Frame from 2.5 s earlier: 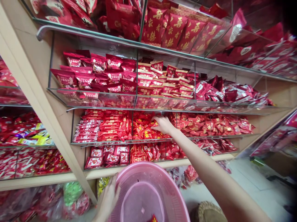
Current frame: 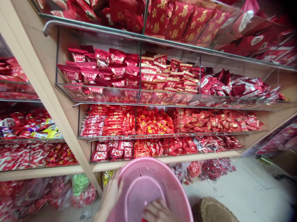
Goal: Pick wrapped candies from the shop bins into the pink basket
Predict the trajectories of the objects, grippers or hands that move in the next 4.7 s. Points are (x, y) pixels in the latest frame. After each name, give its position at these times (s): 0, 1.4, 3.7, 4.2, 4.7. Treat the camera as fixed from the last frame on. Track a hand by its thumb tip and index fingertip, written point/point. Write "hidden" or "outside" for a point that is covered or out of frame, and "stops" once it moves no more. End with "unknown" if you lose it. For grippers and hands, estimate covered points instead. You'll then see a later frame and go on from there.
pink plastic basket: (148, 199) (147, 195) (147, 198) (147, 195) (147, 188)
left hand: (121, 178)/(122, 167) (120, 179)/(121, 170) (143, 167)/(148, 156) (145, 163)/(147, 157) (142, 164)/(145, 156)
right hand: outside/(141, 209) (139, 122)/(140, 117) unknown

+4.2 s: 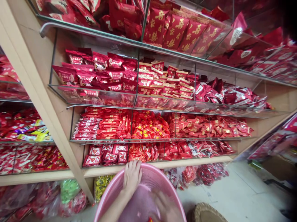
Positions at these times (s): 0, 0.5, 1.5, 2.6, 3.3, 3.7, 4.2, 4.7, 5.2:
pink plastic basket: (141, 202) (142, 195) (142, 193) (141, 195) (141, 200) (141, 209) (142, 220) stops
handful of red and gold wrapped candies: hidden hidden hidden hidden (159, 120) (162, 133) outside hidden hidden
right hand: (153, 212)/(146, 193) (153, 125)/(158, 115) (154, 129)/(153, 119) (153, 128)/(154, 119) (157, 122)/(157, 114) (158, 138)/(158, 125) outside outside outside/(150, 220)

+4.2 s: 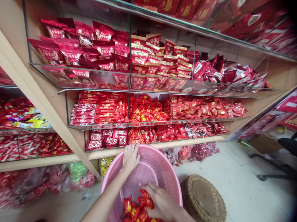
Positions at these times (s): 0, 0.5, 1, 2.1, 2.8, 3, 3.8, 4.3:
pink plastic basket: (142, 188) (141, 188) (141, 189) (141, 190) (141, 186) (140, 184) (140, 177) (141, 177)
right hand: (146, 213)/(141, 191) outside/(141, 208) (148, 191)/(148, 187) (146, 175)/(141, 172) (135, 201)/(128, 199) (144, 175)/(137, 168) (158, 120)/(158, 113) (161, 117)/(161, 108)

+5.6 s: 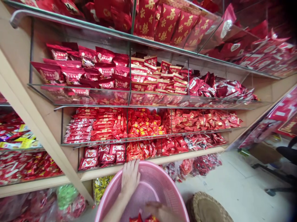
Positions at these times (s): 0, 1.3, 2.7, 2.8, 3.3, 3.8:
pink plastic basket: (142, 201) (142, 189) (143, 219) (143, 219) (142, 218) (142, 211)
red and gold wrapped candy: hidden hidden (167, 209) (168, 217) outside hidden
right hand: (151, 213)/(141, 201) (150, 128)/(154, 121) (169, 221)/(160, 200) outside/(160, 203) outside (170, 206)/(162, 204)

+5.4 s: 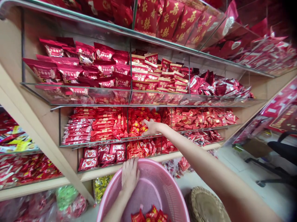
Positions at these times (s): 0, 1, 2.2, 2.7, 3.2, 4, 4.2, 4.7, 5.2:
pink plastic basket: (143, 199) (143, 198) (143, 197) (143, 199) (145, 210) (143, 205) (143, 201) (142, 196) (143, 196)
red and gold wrapped candy: hidden (146, 123) (170, 135) (170, 138) (151, 196) hidden hidden hidden hidden
right hand: (143, 137)/(143, 125) (147, 122)/(146, 120) (176, 136)/(174, 133) (175, 140)/(175, 136) (156, 197)/(155, 195) outside (142, 184)/(136, 180) (138, 134)/(148, 123) (143, 134)/(147, 125)

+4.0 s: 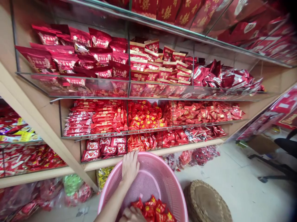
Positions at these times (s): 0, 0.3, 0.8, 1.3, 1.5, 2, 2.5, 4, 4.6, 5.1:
pink plastic basket: (143, 195) (142, 190) (142, 186) (143, 186) (143, 186) (143, 186) (142, 187) (143, 196) stops
handful of red and gold wrapped candies: hidden hidden hidden hidden hidden hidden hidden (156, 113) (162, 174) (162, 183)
right hand: outside (142, 175)/(135, 171) (139, 127)/(148, 117) (144, 128)/(148, 119) (144, 127)/(148, 120) (141, 128)/(149, 120) (141, 127)/(144, 122) (150, 118)/(155, 112) (158, 182)/(160, 170) (157, 190)/(159, 178)

